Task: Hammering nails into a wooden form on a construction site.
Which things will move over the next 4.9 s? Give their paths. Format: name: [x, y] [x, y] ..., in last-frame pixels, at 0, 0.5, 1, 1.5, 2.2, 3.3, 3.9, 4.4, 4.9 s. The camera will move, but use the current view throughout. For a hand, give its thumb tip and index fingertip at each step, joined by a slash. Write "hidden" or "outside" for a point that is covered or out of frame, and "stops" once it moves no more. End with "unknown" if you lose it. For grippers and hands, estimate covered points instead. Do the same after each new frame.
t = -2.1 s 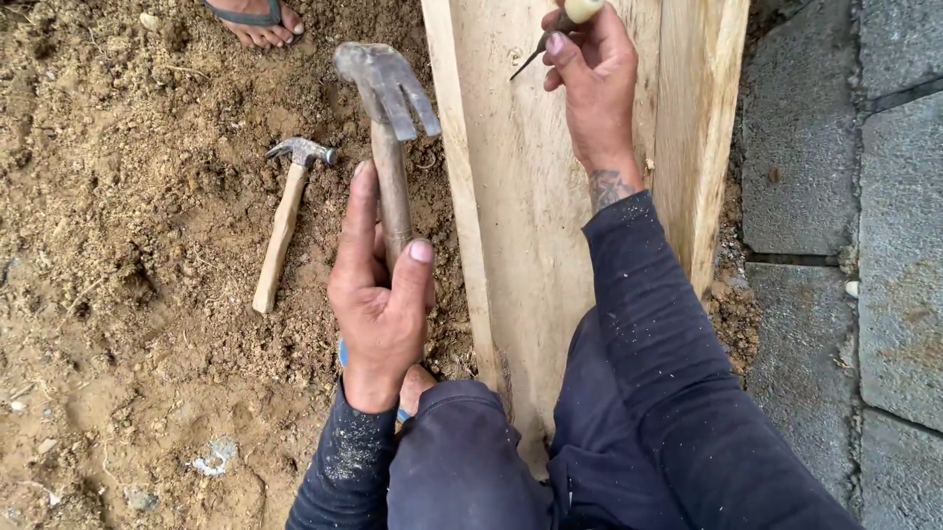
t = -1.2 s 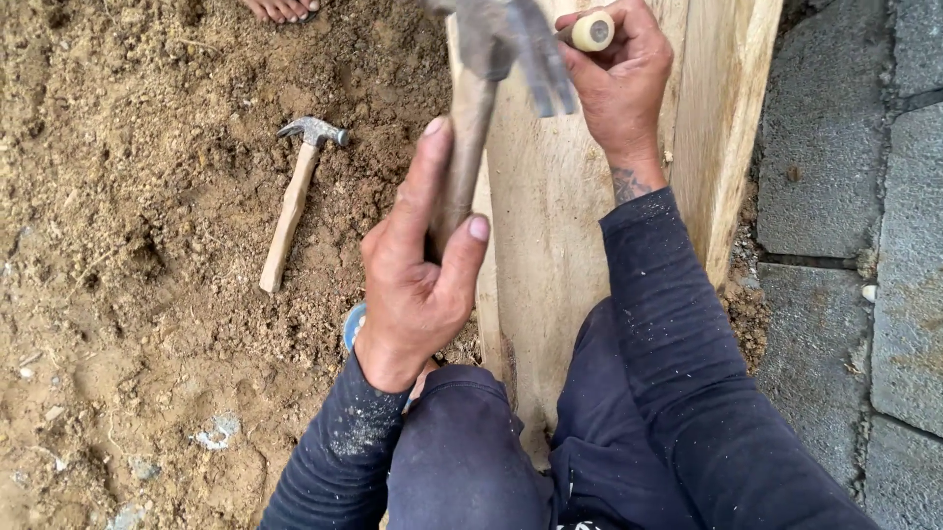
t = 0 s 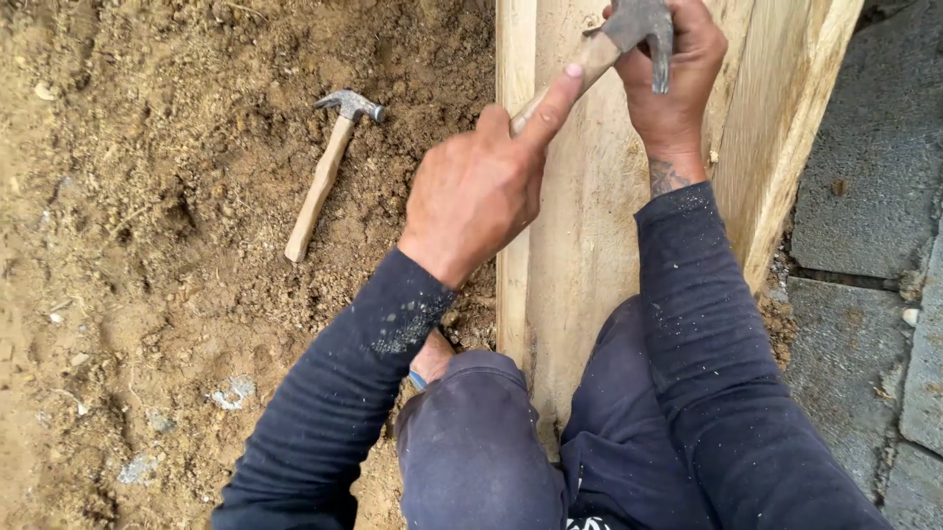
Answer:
large claw hammer with dark wooden handle: [592, 62] [665, 70] [472, 60] [475, 103] [548, 75] [597, 59] [630, 29] [578, 31] [373, 143]
chisel with cream handle: hidden [616, 33] outside outside hidden hidden outside outside outside
left hand: [531, 152]/[578, 72] [566, 153]/[593, 78] [494, 168]/[453, 93] [491, 194]/[440, 126] [537, 178]/[499, 100] [564, 171]/[539, 83] [568, 130]/[574, 41] [532, 122]/[548, 37] [406, 211]/[351, 152]
right hand: [613, 15]/[624, 15] [597, 27]/[612, 7] outside [614, 9]/outside [594, 14]/outside [609, 11]/[619, 6] [594, 17]/outside [603, 8]/outside outside

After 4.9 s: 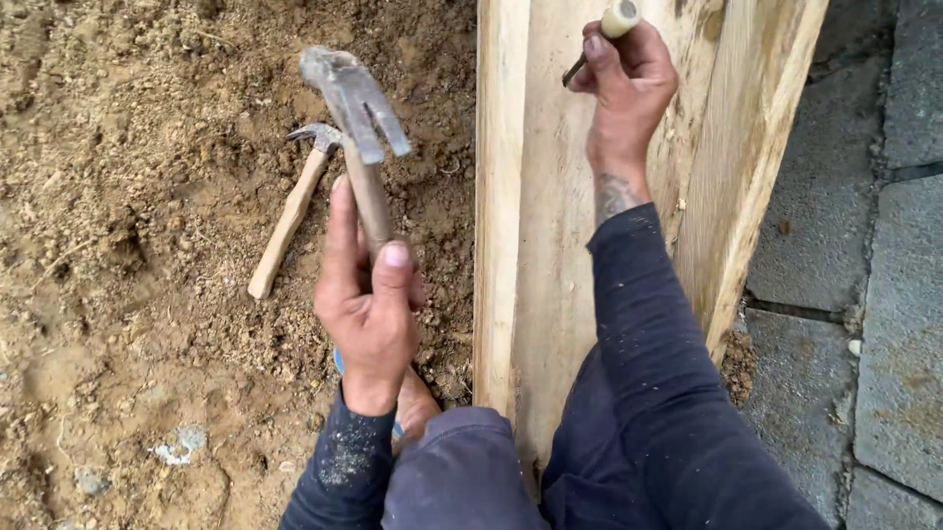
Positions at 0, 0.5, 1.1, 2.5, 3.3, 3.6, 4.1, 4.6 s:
large claw hammer with dark wooden handle: [364, 177] [419, 179] [516, 147] [590, 89] [459, 112] [492, 120] [588, 98] [597, 87]
chisel with cream handle: [601, 38] [634, 49] [613, 58] hidden [652, 57] [633, 56] hidden hidden
left hand: [395, 244]/[341, 185] [441, 255]/[394, 190] [515, 240]/[477, 167] [542, 169]/[556, 85] [484, 187]/[430, 116] [503, 202]/[458, 130] [551, 178]/[551, 107] [555, 161]/[575, 82]
right hand: [586, 42]/[588, 31] [627, 52]/[631, 23] [600, 74]/[599, 37] [592, 88]/[594, 47] [656, 53]/[669, 20] [625, 64]/[639, 13] [595, 79]/[600, 56] [571, 84]/[578, 52]

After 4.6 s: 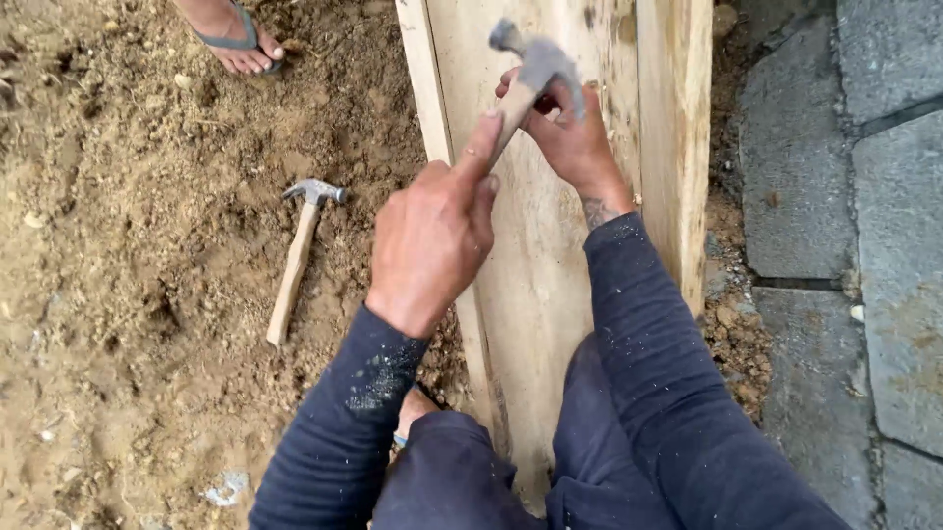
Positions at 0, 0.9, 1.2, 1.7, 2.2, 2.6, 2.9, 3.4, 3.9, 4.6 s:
large claw hammer with dark wooden handle: [510, 110] [378, 123] [408, 126] [453, 122] [512, 149] [495, 115] [509, 97] [416, 118] [441, 122] [497, 100]
chisel with cream handle: hidden [539, 67] [544, 80] [550, 67] hidden hidden hidden [581, 88] [552, 74] hidden
left hand: [488, 182]/[488, 110] [419, 192]/[346, 137] [436, 197]/[376, 133] [474, 202]/[422, 143] [490, 204]/[477, 151] [475, 182]/[483, 118] [480, 174]/[482, 107] [436, 189]/[388, 124] [459, 202]/[409, 145] [485, 169]/[479, 94]
right hand: [504, 107]/[506, 78] [531, 73]/[545, 36] [535, 90]/[545, 54] [536, 79]/[533, 55] [531, 83]/[523, 61] [518, 91]/[514, 63] [515, 95]/[505, 75] [583, 74]/[581, 65] [517, 81]/[531, 63] [515, 79]/[518, 72]

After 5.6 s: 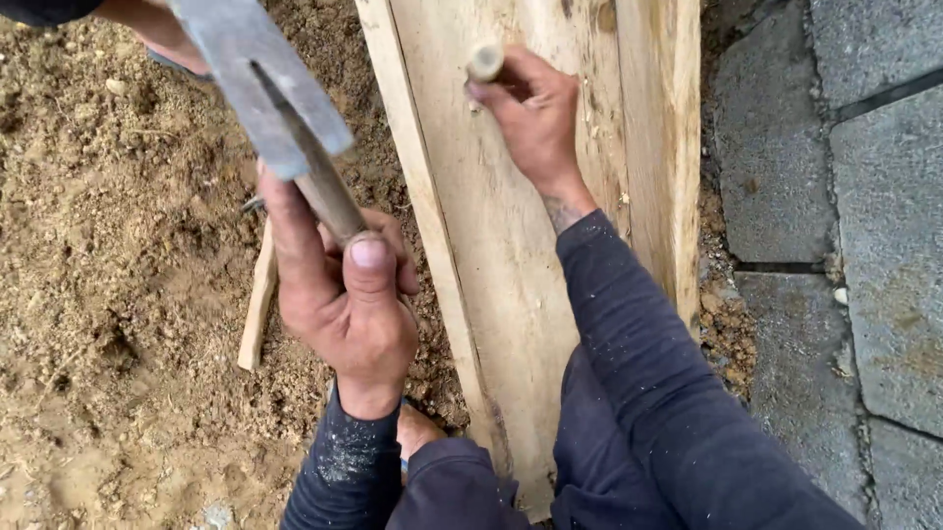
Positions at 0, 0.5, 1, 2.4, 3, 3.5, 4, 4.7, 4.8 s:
large claw hammer with dark wooden handle: [317, 177] [363, 185] [388, 148] [353, 101] [272, 244] [313, 206] [351, 192] [371, 192] [383, 191]
chisel with cream handle: [482, 69] [462, 58] hidden [462, 106] [498, 80] [485, 144] [473, 199] [508, 53] [507, 52]
left hand: [360, 238]/[266, 179] [400, 227]/[321, 170] [419, 231]/[351, 172] [400, 201]/[320, 130] [328, 280]/[230, 214] [350, 273]/[277, 209] [390, 267]/[317, 196] [415, 249]/[346, 181] [424, 249]/[359, 183]
right hand: [469, 94]/[469, 74] [458, 67]/[472, 44] unknown

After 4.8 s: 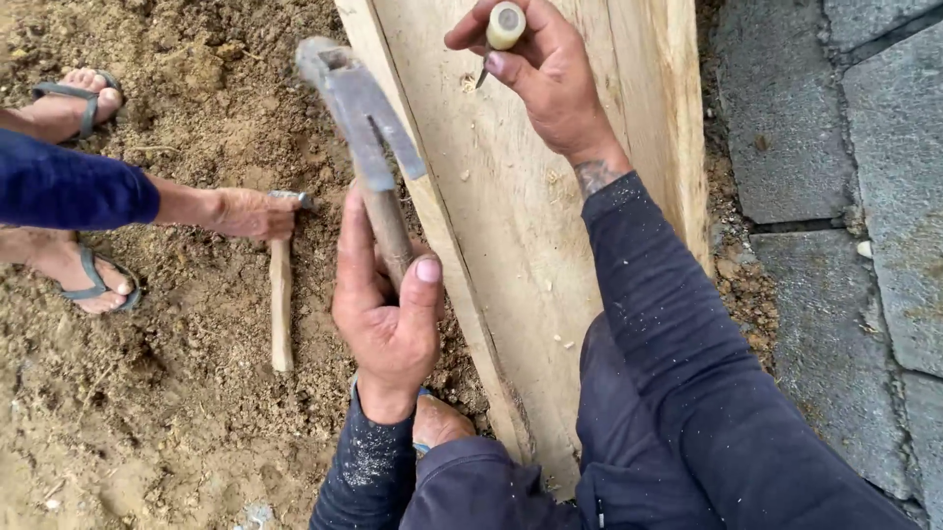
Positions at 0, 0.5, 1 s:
large claw hammer with dark wooden handle: [380, 199] [418, 142] [530, 127]
chisel with cream handle: [500, 37] [496, 37] [504, 59]
left hand: [427, 254]/[356, 193] [454, 236]/[372, 155] [506, 210]/[505, 126]
right hand: [484, 56]/[478, 17] [471, 76]/[466, 24] [493, 73]/[473, 58]

